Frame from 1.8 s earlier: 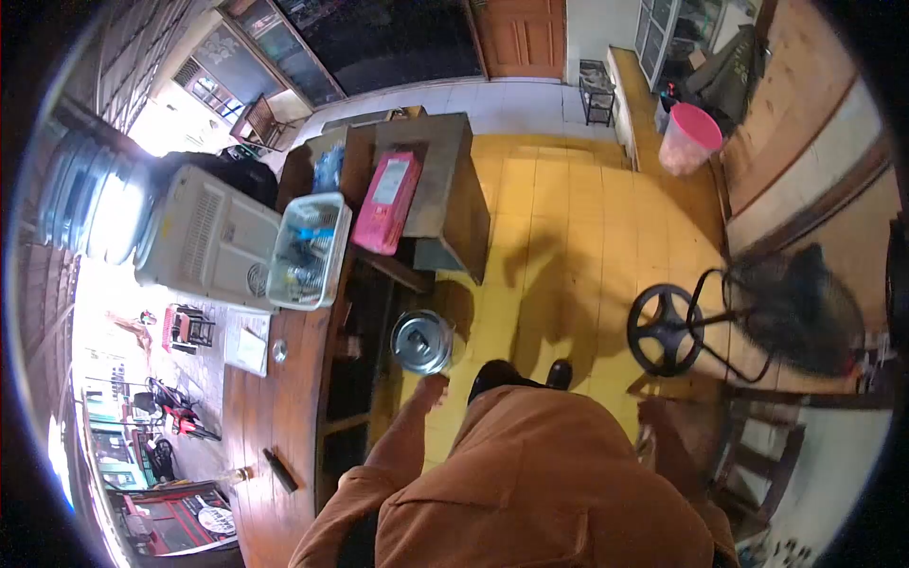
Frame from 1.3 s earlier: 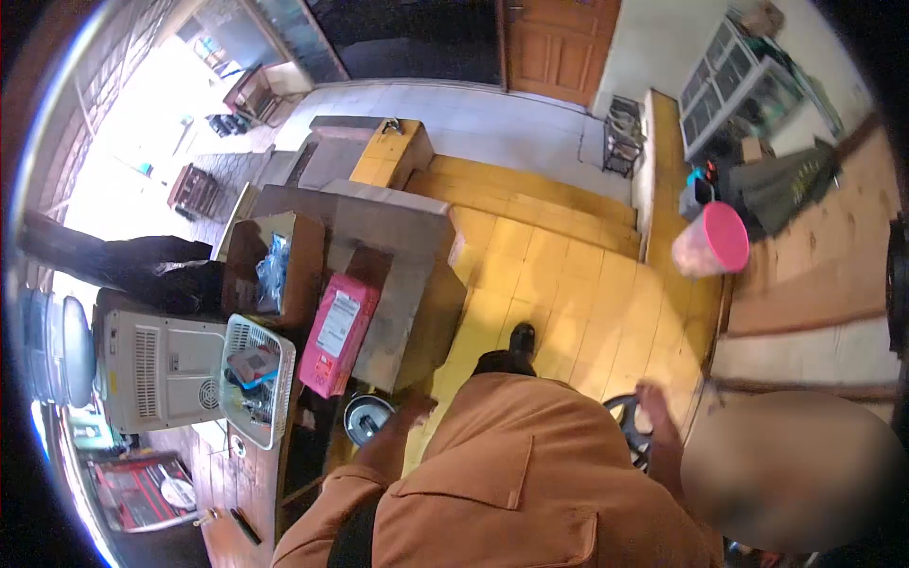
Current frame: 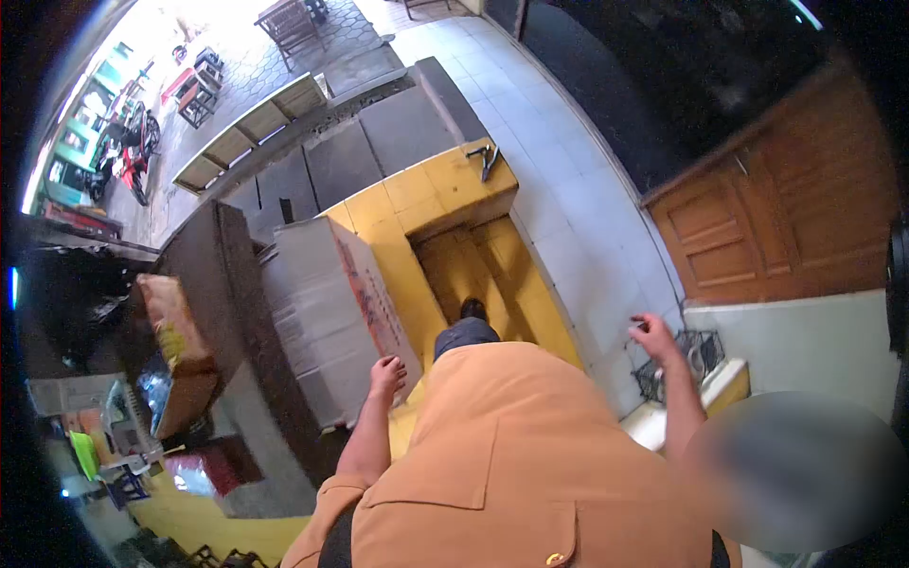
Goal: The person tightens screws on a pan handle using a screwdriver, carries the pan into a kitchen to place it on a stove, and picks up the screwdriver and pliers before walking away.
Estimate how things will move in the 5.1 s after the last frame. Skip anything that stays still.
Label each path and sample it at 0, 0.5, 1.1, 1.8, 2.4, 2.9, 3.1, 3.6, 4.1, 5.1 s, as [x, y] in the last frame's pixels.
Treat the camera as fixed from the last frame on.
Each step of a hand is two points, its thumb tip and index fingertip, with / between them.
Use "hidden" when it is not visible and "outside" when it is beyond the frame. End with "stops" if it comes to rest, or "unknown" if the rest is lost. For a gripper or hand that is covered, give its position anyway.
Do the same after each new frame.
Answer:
blue-handled screwdriver: [477, 152] [477, 152] [472, 164] [409, 244] [285, 153] [262, 91] [256, 54] [216, 52] [157, 132] hidden
pliers with teal handles: [489, 163] [489, 163] [489, 163] [421, 223] [312, 123] [284, 69] [274, 38] [230, 36] [157, 111] [140, 173]
left hand: [397, 359]/[397, 357] [399, 353]/[398, 359] [544, 363]/[548, 383] [581, 342]/[586, 348] [457, 400]/[462, 398] [312, 191]/[313, 193] [283, 138]/[287, 143] [206, 129]/[212, 131] [161, 140]/[170, 136] [206, 208]/[214, 200]
right hand: [629, 331]/[631, 319] [554, 224]/[550, 220] [486, 163]/[481, 162] [425, 220]/[425, 234] [309, 115]/[322, 136] [283, 62]/[292, 80] [271, 34]/[280, 48] [226, 34]/[234, 43] [153, 111]/[165, 115] [137, 185]/[142, 180]

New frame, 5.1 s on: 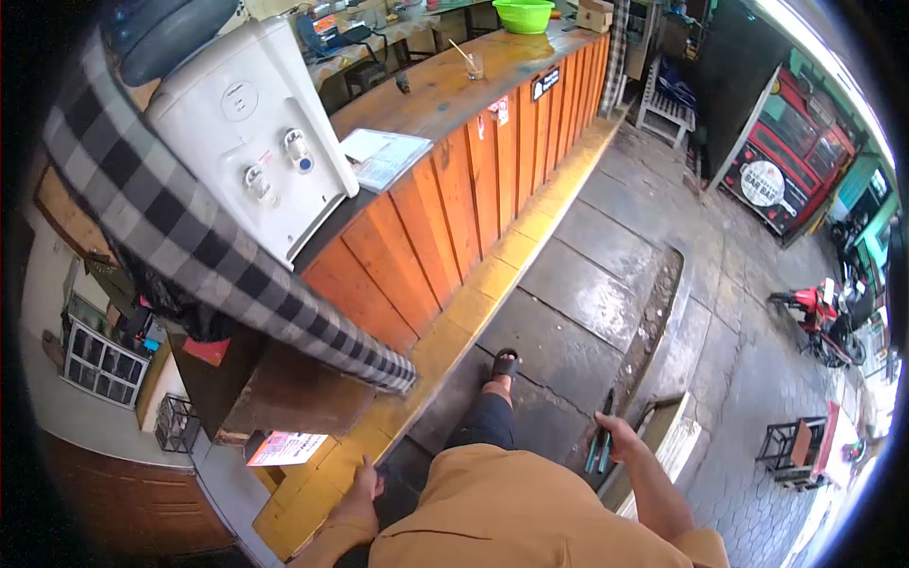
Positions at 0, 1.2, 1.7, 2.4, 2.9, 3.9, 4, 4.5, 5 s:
blue-handled screwdriver: hidden hidden [640, 126] [763, 169] [789, 179] [809, 204] [813, 212] [831, 257] [845, 290]
left hand: [365, 453]/[380, 466] [490, 265]/[498, 277] [638, 119]/[639, 125] [736, 123]/[741, 138] [702, 136]/[694, 141] [812, 195]/[813, 203] [814, 197]/[816, 204] [829, 220]/[827, 227] [821, 236]/[816, 238]
right hand: [597, 412]/[594, 427] [575, 148]/[569, 144] [682, 124]/[683, 126] [760, 166]/[755, 168] [784, 175]/[783, 179] [808, 203]/[810, 208] [812, 211]/[813, 216] [830, 254]/[826, 252] [847, 294]/[844, 288]

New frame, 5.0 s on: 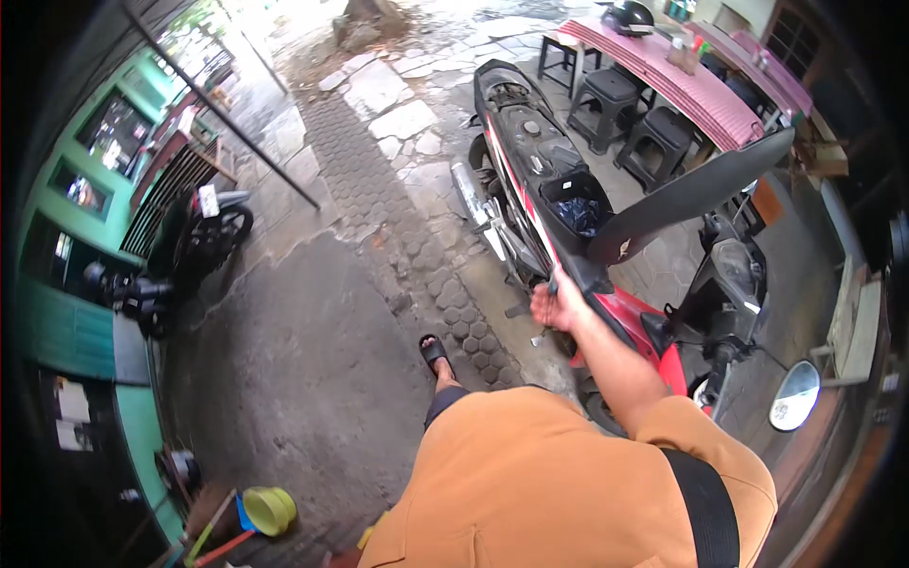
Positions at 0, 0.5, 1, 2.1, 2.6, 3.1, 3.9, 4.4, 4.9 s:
black motorcycle seat: [693, 195] [693, 195] [648, 100] [485, 64] hidden hidden hidden hidden hidden
left hand: [386, 495]/[405, 496] [250, 238]/[261, 244] [305, 241]/[315, 257] [284, 158]/[292, 170] [277, 145]/[285, 153] [233, 147]/[242, 156] [218, 162]/[227, 162] [165, 205]/[173, 207] [148, 233]/[156, 233]
right hand: [561, 263]/[539, 290] [632, 254]/[625, 254] [673, 112]/[697, 120] [476, 48]/[490, 40] [323, 42]/[324, 34] [322, 75]/[329, 74] [198, 120]/[199, 121] [204, 132]/[206, 131] [161, 176]/[163, 175]

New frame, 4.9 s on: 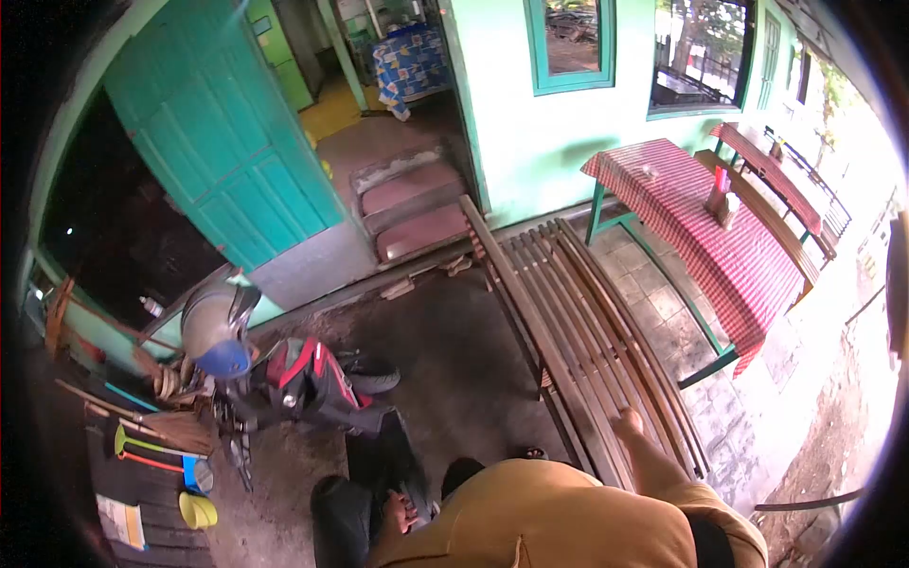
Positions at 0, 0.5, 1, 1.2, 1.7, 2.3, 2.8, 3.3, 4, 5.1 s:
left hand: [390, 486]/[405, 493] [406, 294]/[407, 310] [484, 287]/[484, 299] [458, 308]/[454, 319] [421, 295]/[420, 310] [347, 279]/[354, 291] [335, 289]/[345, 301] [344, 235]/[351, 243] [330, 149]/[335, 154] [275, 100]/[280, 104]
right hand: [612, 419]/[620, 412] [599, 459]/[611, 463] [475, 543]/[478, 555] [527, 544]/[533, 554] [601, 407]/[615, 411] [504, 273]/[519, 271] [498, 219]/[509, 220] [443, 160]/[446, 159] [408, 124]/[411, 128] [358, 69]/[361, 71]

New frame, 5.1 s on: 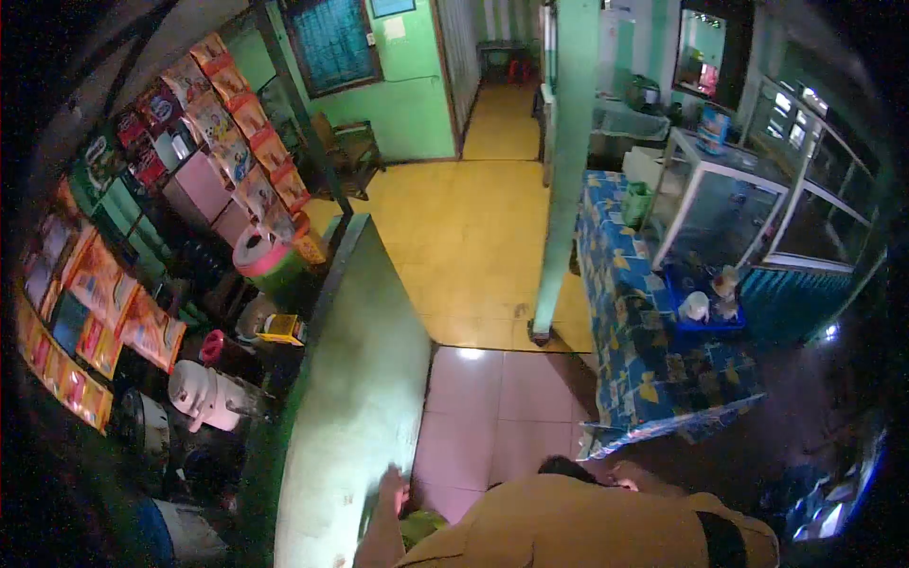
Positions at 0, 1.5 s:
left hand: [390, 464]/[402, 469] [315, 225]/[325, 230]
right hand: [605, 469]/[607, 467] [466, 204]/[468, 206]

